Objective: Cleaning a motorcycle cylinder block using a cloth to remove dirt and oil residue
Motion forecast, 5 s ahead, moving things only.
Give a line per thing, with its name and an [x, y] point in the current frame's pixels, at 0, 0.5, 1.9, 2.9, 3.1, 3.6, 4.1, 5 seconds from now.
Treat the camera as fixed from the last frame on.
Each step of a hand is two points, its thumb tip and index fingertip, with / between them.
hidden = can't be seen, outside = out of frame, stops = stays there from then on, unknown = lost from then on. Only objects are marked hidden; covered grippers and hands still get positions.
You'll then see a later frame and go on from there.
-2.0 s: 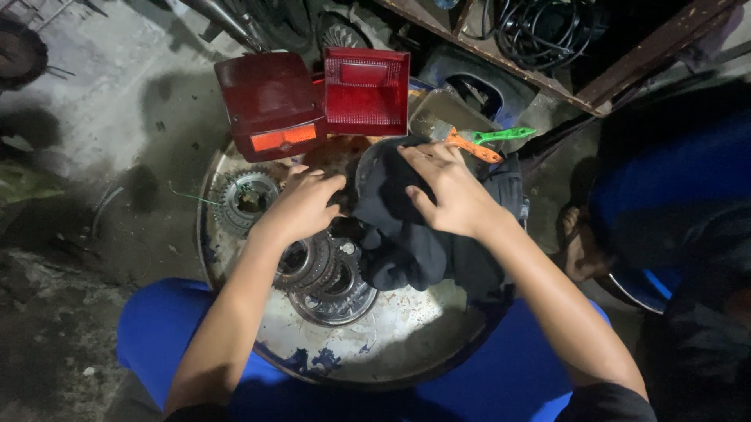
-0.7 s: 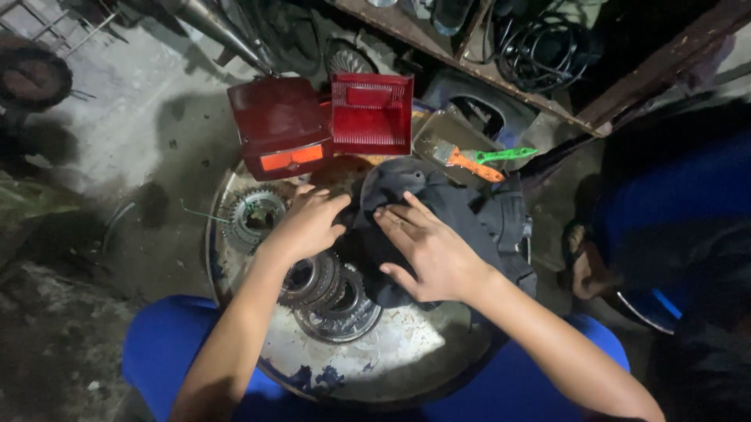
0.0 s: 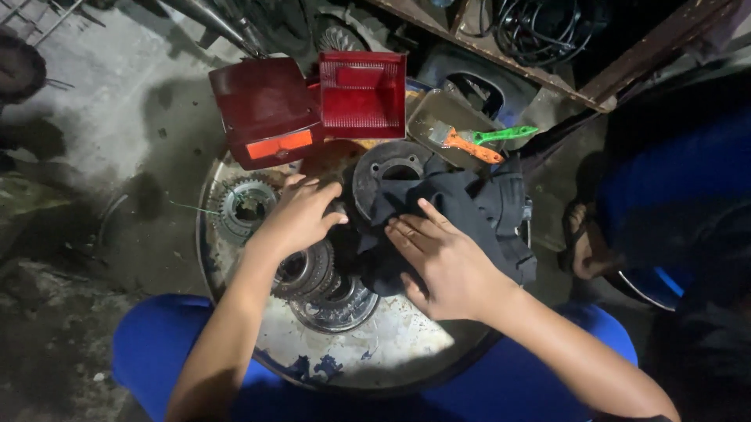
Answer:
dark gray cloth: [448, 232] [445, 233] [434, 236] [426, 228] [426, 228] [428, 231] [432, 236] [438, 236]
right hand: [404, 278]/[391, 233] [421, 265]/[417, 224] [422, 207]/[418, 157] [378, 218]/[372, 173] [372, 226]/[366, 180] [374, 241]/[366, 187] [375, 253]/[368, 199] [385, 274]/[378, 218]

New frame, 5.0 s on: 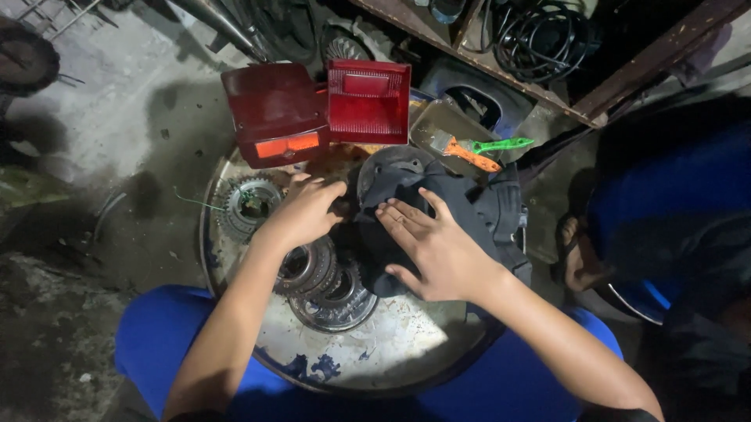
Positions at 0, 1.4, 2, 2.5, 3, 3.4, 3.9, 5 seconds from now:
right hand: [387, 270]/[382, 216] [411, 220]/[401, 210] [389, 218]/[382, 191] [380, 209]/[378, 173] [381, 209]/[380, 175] [387, 214]/[382, 183] [382, 233]/[375, 196] [380, 263]/[392, 217]

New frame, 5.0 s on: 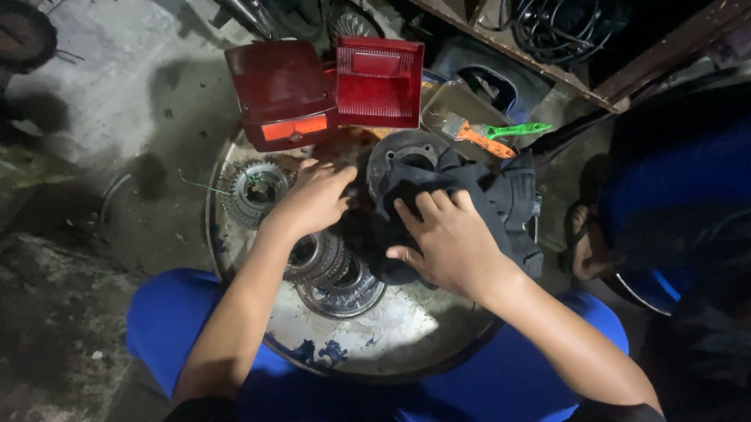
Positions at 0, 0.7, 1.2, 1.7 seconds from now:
right hand: [390, 252]/[403, 205] [411, 255]/[418, 215] [414, 251]/[418, 212] [414, 252]/[414, 200]

